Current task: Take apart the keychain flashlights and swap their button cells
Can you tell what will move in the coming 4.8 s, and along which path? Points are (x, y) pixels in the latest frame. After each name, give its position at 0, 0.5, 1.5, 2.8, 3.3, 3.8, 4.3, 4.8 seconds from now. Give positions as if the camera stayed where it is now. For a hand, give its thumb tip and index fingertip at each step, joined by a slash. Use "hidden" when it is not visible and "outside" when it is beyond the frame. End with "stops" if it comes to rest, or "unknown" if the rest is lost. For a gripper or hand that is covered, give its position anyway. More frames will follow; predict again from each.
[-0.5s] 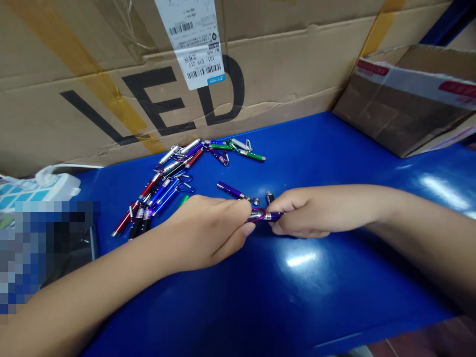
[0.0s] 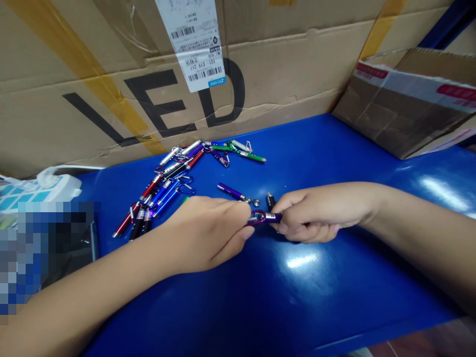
purple keychain flashlight: (277, 217) (280, 223) (281, 214) (236, 176) stops
purple carabiner clip: (256, 218) (259, 225) (252, 212) (214, 177) stops
black keychain flashlight: (271, 201) (271, 201) (271, 201) (271, 201) (254, 215) stops
black carabiner clip: hidden hidden hidden hidden (205, 205) (236, 190) (259, 188) (273, 172)
left hand: (249, 229)/(231, 234) (255, 239)/(239, 243) (248, 221)/(233, 236) (211, 178)/(209, 181) (211, 206)/(196, 211) (242, 188)/(235, 188) (254, 194)/(249, 209) (257, 204)/(251, 222)
right hand: (282, 233)/(297, 226) (293, 239)/(310, 226) (296, 227)/(316, 222) (248, 177)/(248, 170) (266, 213)/(256, 207) (254, 199)/(243, 179) (259, 189)/(250, 173) (261, 183)/(257, 182)

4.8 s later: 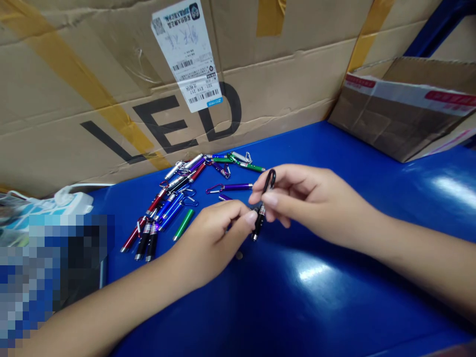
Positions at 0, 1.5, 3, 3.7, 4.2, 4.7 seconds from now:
black keychain flashlight: (258, 225) (233, 204) (238, 203) (219, 190) (225, 193) (223, 193)
black carabiner clip: (269, 185) (252, 208) (252, 198) (247, 189) (247, 192) (246, 195)
left hand: (257, 216)/(252, 234) (246, 202)/(240, 218) (239, 206)/(233, 214) (224, 194)/(226, 187) (221, 193)/(228, 188) (192, 221)/(176, 227)
right hand: (258, 197)/(254, 195) (258, 213)/(263, 209) (261, 203)/(265, 199) (257, 192)/(264, 197) (257, 189)/(255, 190) (259, 191)/(257, 185)

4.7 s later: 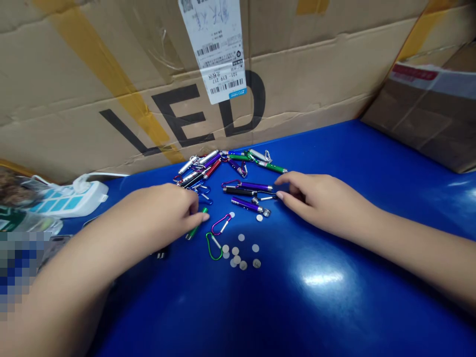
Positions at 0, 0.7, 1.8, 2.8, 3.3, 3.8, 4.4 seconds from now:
green flashlight body: (198, 222) (241, 197) (254, 205) (268, 218) (258, 211) (252, 199) (255, 202)
silver button cell: (260, 217) (260, 217) (260, 217) (273, 215) (263, 209) hidden hidden
left hand: (205, 219)/(189, 224) (240, 203)/(237, 196) (251, 212)/(250, 203) (265, 222)/(271, 212) (256, 214)/(260, 204) (250, 204)/(253, 194) (253, 207)/(256, 198)
right hand: (280, 193)/(276, 186) (277, 204)/(269, 198) (264, 224)/(262, 221) (274, 222)/(265, 210) (273, 219)/(265, 211) (266, 249)/(264, 238) (265, 259)/(261, 261)

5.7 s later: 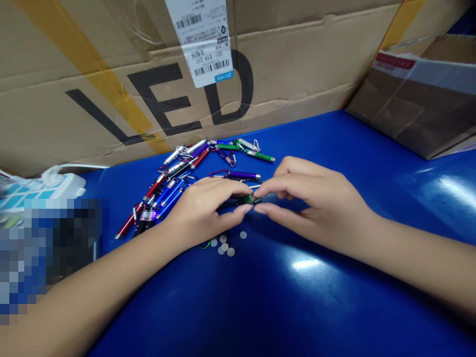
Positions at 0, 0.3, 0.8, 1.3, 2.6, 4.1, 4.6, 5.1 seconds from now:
green flashlight body: (246, 199) (246, 199) (242, 188) (236, 177) (238, 182) (226, 177) stops
silver button cell: (231, 252) (231, 252) (231, 252) (230, 252) (249, 239) stops
left hand: (248, 204)/(253, 195) (246, 203)/(252, 196) (241, 194)/(244, 184) (236, 186)/(238, 173) (237, 190)/(239, 178) (226, 182)/(227, 176) stops
right hand: (259, 205)/(256, 197) (263, 202)/(257, 203) (266, 203)/(265, 201) (232, 259)/(236, 252) (261, 256)/(280, 267) (284, 268)/(262, 282) unknown

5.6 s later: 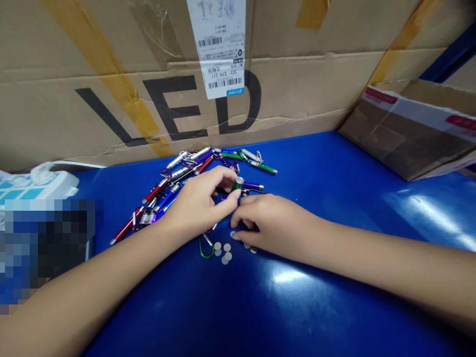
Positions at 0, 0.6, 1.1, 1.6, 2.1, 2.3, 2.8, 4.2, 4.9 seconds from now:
green flashlight body: (237, 185) (235, 185) (235, 186) (242, 199) stops
silver button cell: (254, 250) (254, 250) (254, 250) (254, 250) (254, 250) (254, 250) (254, 250) (247, 195) (248, 196)
silver button cell: (233, 234) hidden hidden (248, 195) (249, 195) (248, 194) hidden hidden hidden
left hand: (236, 193)/(237, 184) (234, 192)/(236, 185) (234, 193)/(236, 186) (241, 203)/(245, 198) (241, 204)/(246, 194) (241, 202)/(246, 194) (241, 200)/(242, 192) (241, 200)/(246, 194) (243, 204)/(250, 198)
right hand: (241, 235)/(237, 235) (240, 227)/(239, 233) (252, 223)/(253, 228) (257, 195)/(253, 197) (264, 194)/(255, 204) (270, 200)/(261, 209) (268, 249)/(269, 238) (258, 199)/(251, 196) (257, 202)/(259, 206)

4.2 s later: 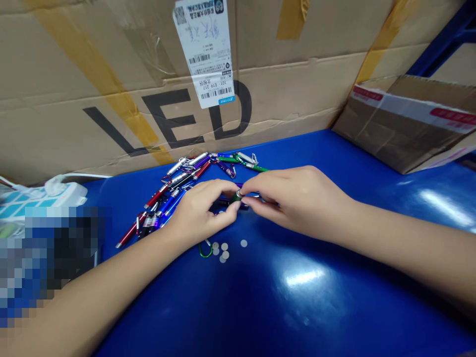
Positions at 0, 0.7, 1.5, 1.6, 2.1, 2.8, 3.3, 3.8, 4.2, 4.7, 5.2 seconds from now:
green flashlight body: (234, 197) (236, 199) (212, 163) (212, 162) (185, 149) (224, 181) (229, 193) (233, 188) (237, 188) (228, 189) (226, 181)
silver end cap: (254, 204) (254, 204) (254, 204) (254, 204) (254, 204) (257, 180) (243, 185) (245, 182) (242, 182) (243, 187) (245, 177)
left hand: (235, 201)/(240, 194) (238, 204)/(243, 198) (215, 172)/(215, 163) (214, 171)/(213, 162) (190, 145)/(189, 137) (223, 188)/(228, 179) (232, 197)/(241, 188) (234, 194)/(245, 183) (226, 195)/(243, 188) (234, 192)/(242, 184) (234, 184)/(238, 173)
right hand: (250, 199)/(245, 196) (250, 201)/(253, 205) (224, 227)/(220, 226) (222, 226)/(216, 227) (245, 185)/(244, 185) (259, 185)/(254, 185) (245, 192)/(241, 189) (242, 188)/(247, 193) (233, 173)/(247, 196) (239, 183)/(255, 196) (243, 177)/(255, 182)

